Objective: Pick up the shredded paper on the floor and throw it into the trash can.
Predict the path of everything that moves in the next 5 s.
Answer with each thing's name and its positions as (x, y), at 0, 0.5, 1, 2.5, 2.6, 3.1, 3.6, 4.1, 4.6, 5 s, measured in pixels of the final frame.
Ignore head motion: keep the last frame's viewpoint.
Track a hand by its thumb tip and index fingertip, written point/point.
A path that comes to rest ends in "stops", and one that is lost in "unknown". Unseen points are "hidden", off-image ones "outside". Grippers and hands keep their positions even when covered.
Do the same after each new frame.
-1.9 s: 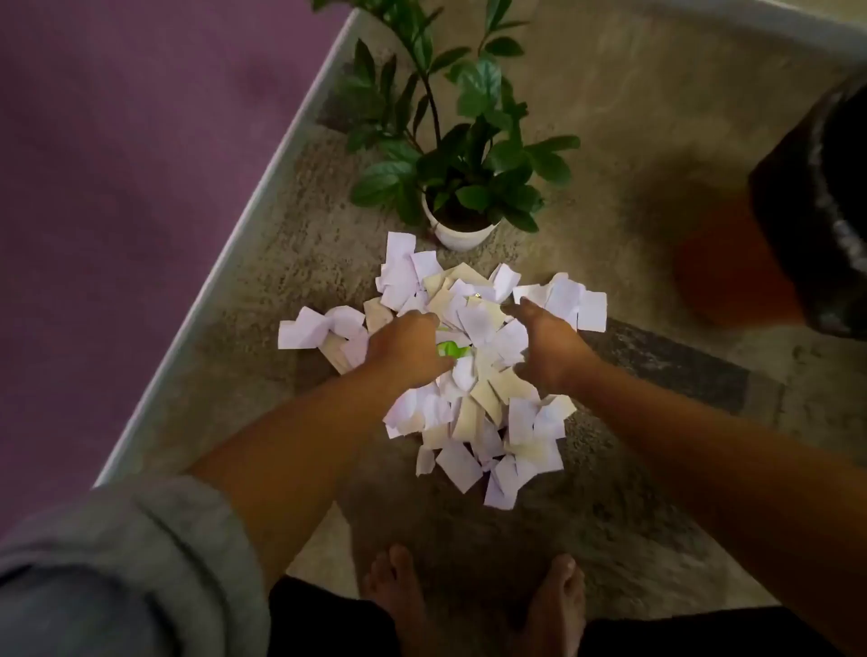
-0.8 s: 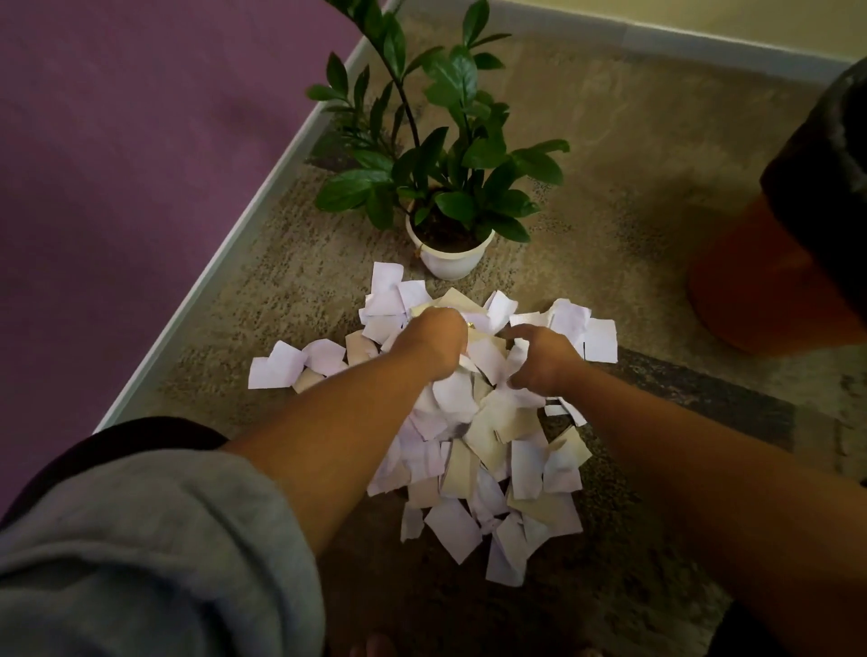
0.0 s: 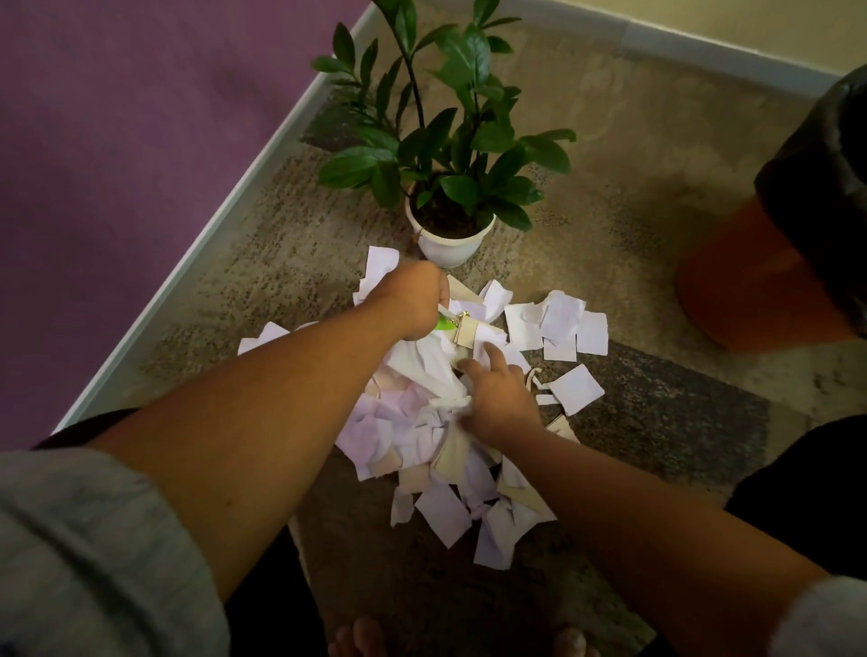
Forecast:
bunch of white paper with green scrap: (428, 355) (422, 351) (430, 338) outside outside hidden hidden hidden hidden hidden
bunch of white and beige paper scraps: (493, 350) (473, 351) (479, 329) outside outside hidden hidden hidden hidden hidden
bunch of white and beige paper scraps: (539, 321) (539, 321) (539, 321) (539, 321) (539, 321) (539, 321) (539, 321) (526, 326) (504, 333) (518, 329)
left hand: (428, 318)/(446, 310) (419, 314)/(434, 306) (438, 303)/(445, 293) outside outside outside (644, 274)/(642, 278) (451, 313)/(433, 293) (425, 338)/(415, 305) (428, 343)/(411, 304)
right hand: (458, 417)/(458, 362) (479, 395)/(466, 383) (503, 333)/(485, 327) outside outside outside (694, 273)/(697, 292) (506, 344)/(523, 296) (506, 334)/(508, 321) (538, 305)/(535, 305)

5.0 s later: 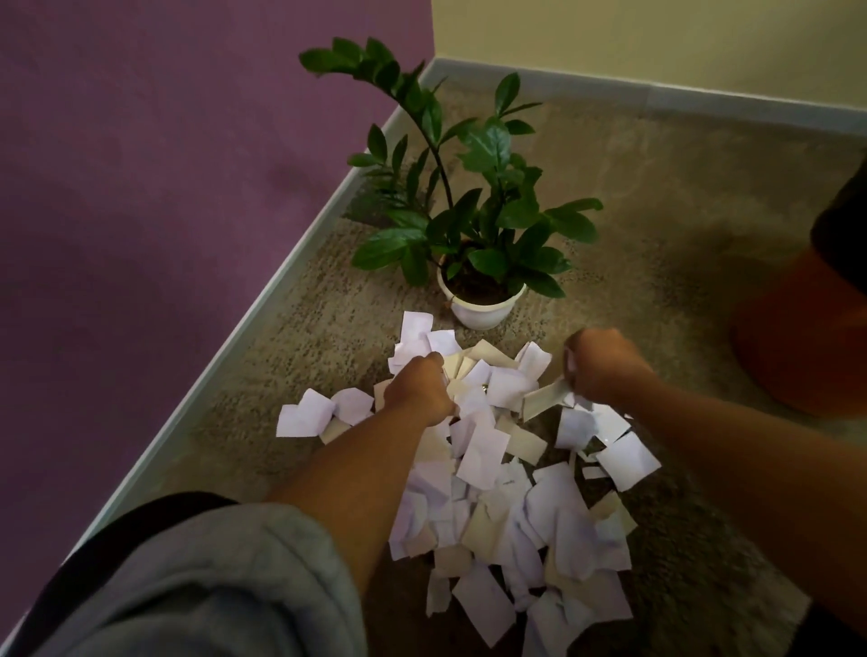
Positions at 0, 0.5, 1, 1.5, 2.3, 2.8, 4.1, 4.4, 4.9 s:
bunch of white and beige paper scraps: (555, 394) (536, 367) (539, 376) (528, 373) outside outside hidden hidden hidden
bunch of white paper scraps: hidden (422, 378) (440, 378) (463, 371) (749, 212) outside hidden hidden hidden
bunch of beige and white paper scraps: hidden hidden hidden hidden hidden hidden (504, 361) (479, 373) (474, 378)
bunch of white and cream paper scraps: hidden hidden hidden hidden hidden hidden (440, 354) (426, 362) (411, 370)
left hand: (461, 410)/(443, 370) (427, 409)/(417, 376) (456, 409)/(436, 374) (457, 392)/(467, 378) (740, 203)/(750, 164) outside (588, 260)/(596, 213) (447, 363)/(439, 355) (396, 380)/(399, 357)
right hand: (576, 370)/(572, 370) (552, 363)/(551, 352) (562, 373)/(556, 359) (557, 377)/(549, 361) (851, 207)/outside outside (570, 366)/(569, 354) (480, 416)/(486, 340) (493, 392)/(492, 384)

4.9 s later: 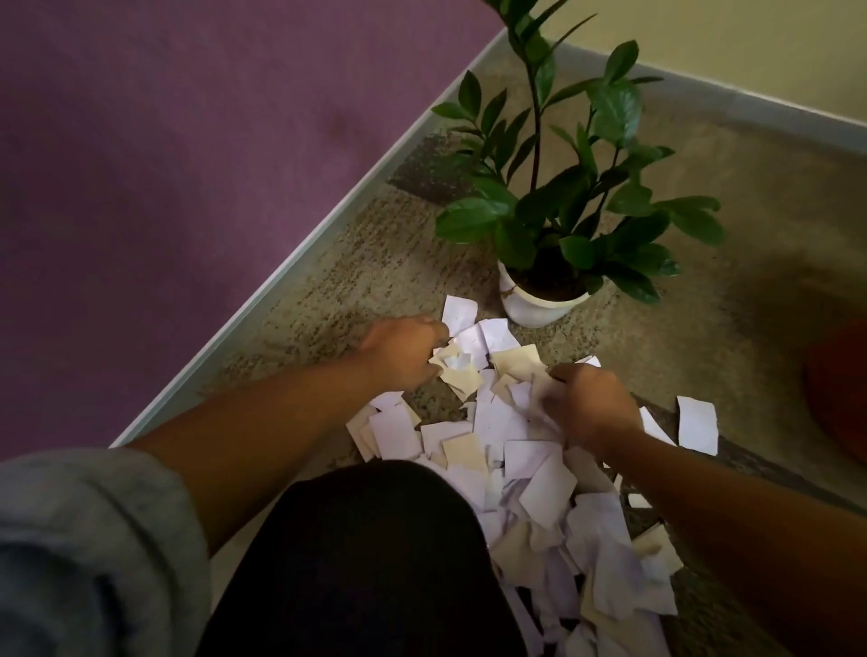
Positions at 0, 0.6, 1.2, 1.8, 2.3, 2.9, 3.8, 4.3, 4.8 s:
bunch of beige and white paper scraps: (531, 379) (538, 378) (538, 369) (641, 327) outside outside outside hidden hidden
bunch of white and cream paper scraps: (459, 360) (470, 365) (450, 365) (502, 329) outside outside outside outside hidden
left hand: (438, 368)/(442, 344) (468, 373)/(461, 329) (438, 367)/(445, 351) (474, 323)/(489, 320) (860, 290)/outside outside outside outside outside
right hand: (546, 397)/(544, 388) (570, 385)/(564, 389) (563, 367)/(552, 364) (656, 318)/(656, 319) outside outside outside outside outside

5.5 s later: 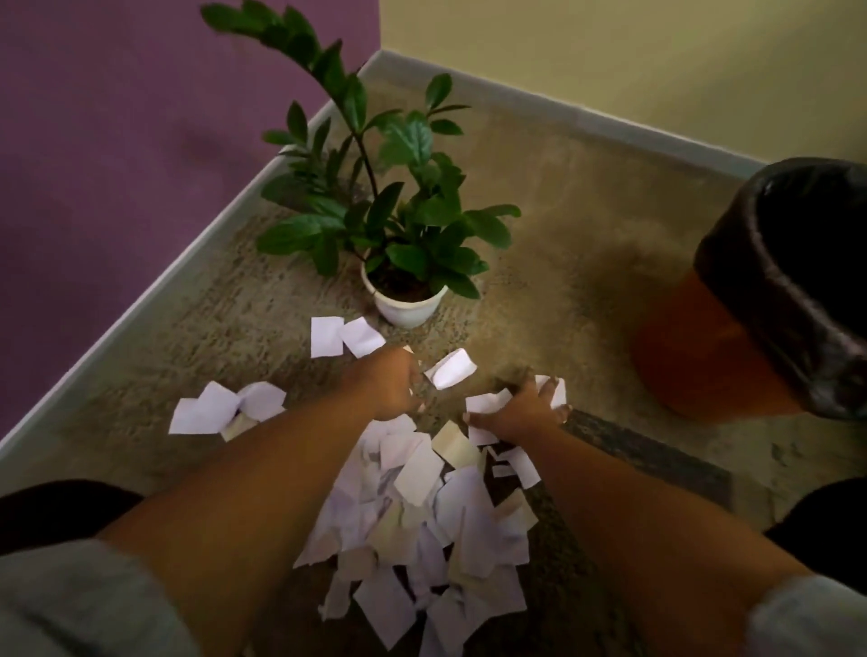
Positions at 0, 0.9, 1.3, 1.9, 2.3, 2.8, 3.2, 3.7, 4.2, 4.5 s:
bunch of white paper scraps: (490, 410) (459, 414) (474, 416) (410, 396) (372, 405) (367, 397) (363, 394) (363, 397) (357, 338) (453, 271)
bunch of white paper scraps: (344, 337) (324, 335) (355, 336) (270, 350) (177, 387) (189, 412) (196, 417) (206, 425) (178, 358) (287, 282)
left hand: (421, 405)/(414, 384) (322, 347)/(315, 312) (376, 338)/(324, 311) (285, 356)/(273, 321) (203, 391)/(190, 368) (197, 429)/(199, 388) (199, 434)/(205, 384) (214, 423)/(217, 415) (238, 346)/(221, 343) (353, 277)/(342, 276)
right hand: (463, 412)/(530, 370) (455, 428)/(460, 422) (477, 431)/(476, 433) (402, 413)/(401, 399) (375, 427)/(368, 416) (379, 390)/(363, 373) (370, 393)/(354, 379) (368, 396)/(352, 381) (366, 338)/(361, 335) (451, 287)/(463, 277)

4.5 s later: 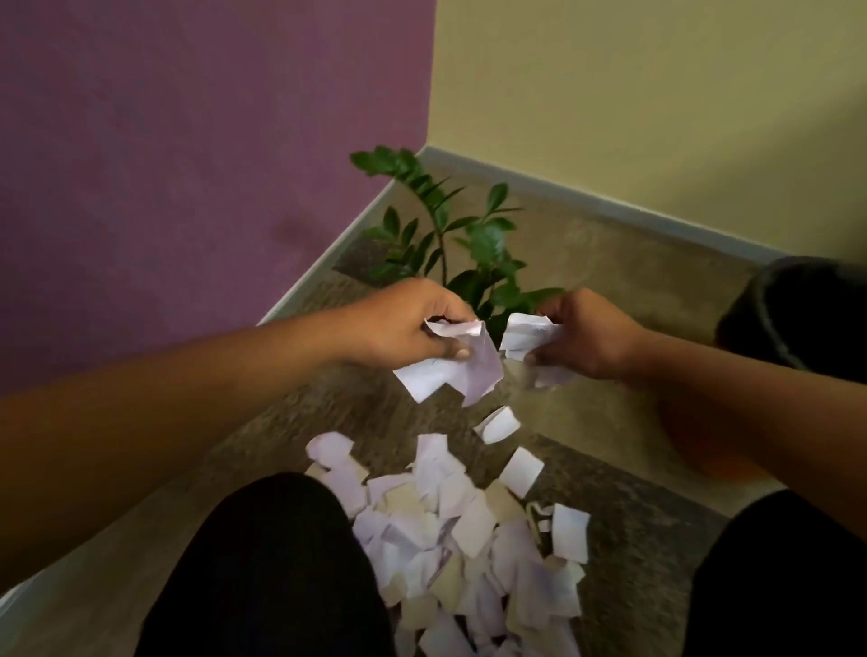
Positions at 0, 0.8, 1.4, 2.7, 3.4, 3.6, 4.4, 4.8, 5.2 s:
bunch of white paper scraps: (532, 345) outside hidden hidden hidden hidden hidden hidden hidden
bunch of white paper scraps: (454, 362) outside outside hidden hidden hidden hidden hidden hidden
bunch of white and beige paper scraps: (336, 467) hidden hidden (359, 484) (389, 487) (398, 489) (376, 472) (370, 463) (364, 454)
bunch of white and beige paper scraps: hidden hidden hidden (435, 466) (434, 468) (433, 467) (432, 476) (437, 478) (438, 493)
left hand: (474, 353)/(476, 355) outside outside (364, 516)/(380, 430) (397, 528)/(407, 469) (397, 517)/(408, 470) (372, 459)/(380, 447) (365, 445)/(374, 433) (358, 441)/(370, 431)
right hand: (531, 358)/(542, 351) outside outside (438, 504)/(433, 441) (441, 492)/(435, 426) (446, 488)/(439, 435) (433, 533)/(418, 452) (443, 495)/(437, 481) (432, 494)/(403, 443)

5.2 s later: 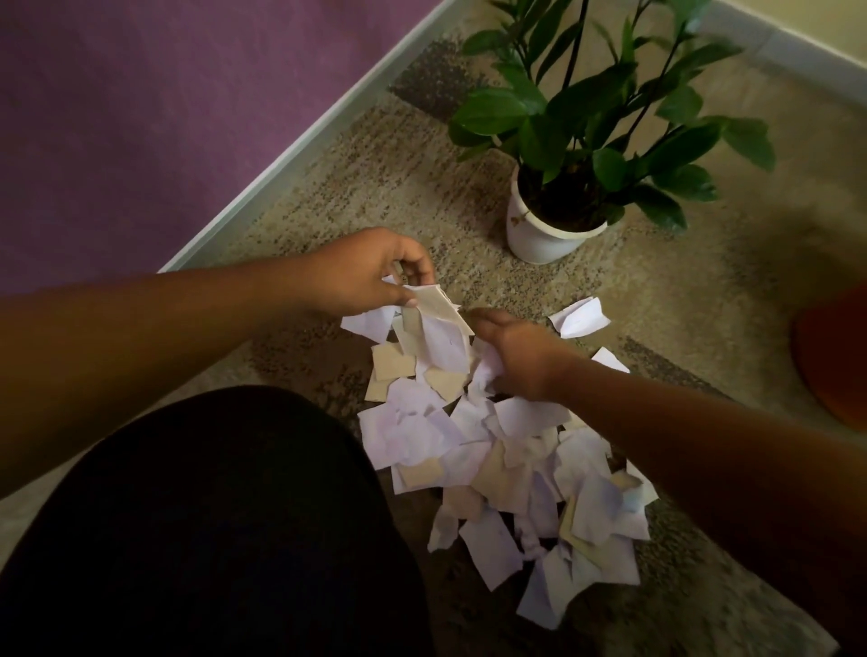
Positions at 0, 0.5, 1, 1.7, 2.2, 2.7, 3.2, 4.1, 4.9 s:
bunch of white and beige paper scraps: (424, 322) (420, 309) (448, 303) (691, 284) outside outside outside hidden hidden
bunch of white and beige paper scraps: (499, 385) (498, 392) (515, 383) (778, 292) outside outside outside outside hidden
left hand: (415, 306)/(433, 295) (416, 288)/(431, 272) (449, 278)/(466, 264) (693, 240)/(725, 234) outside outside outside outside (721, 347)/(709, 341)
right hand: (492, 385)/(463, 321) (497, 395)/(467, 349) (520, 372)/(502, 353) (769, 292)/(763, 258) outside outside outside outside (735, 292)/(727, 285)

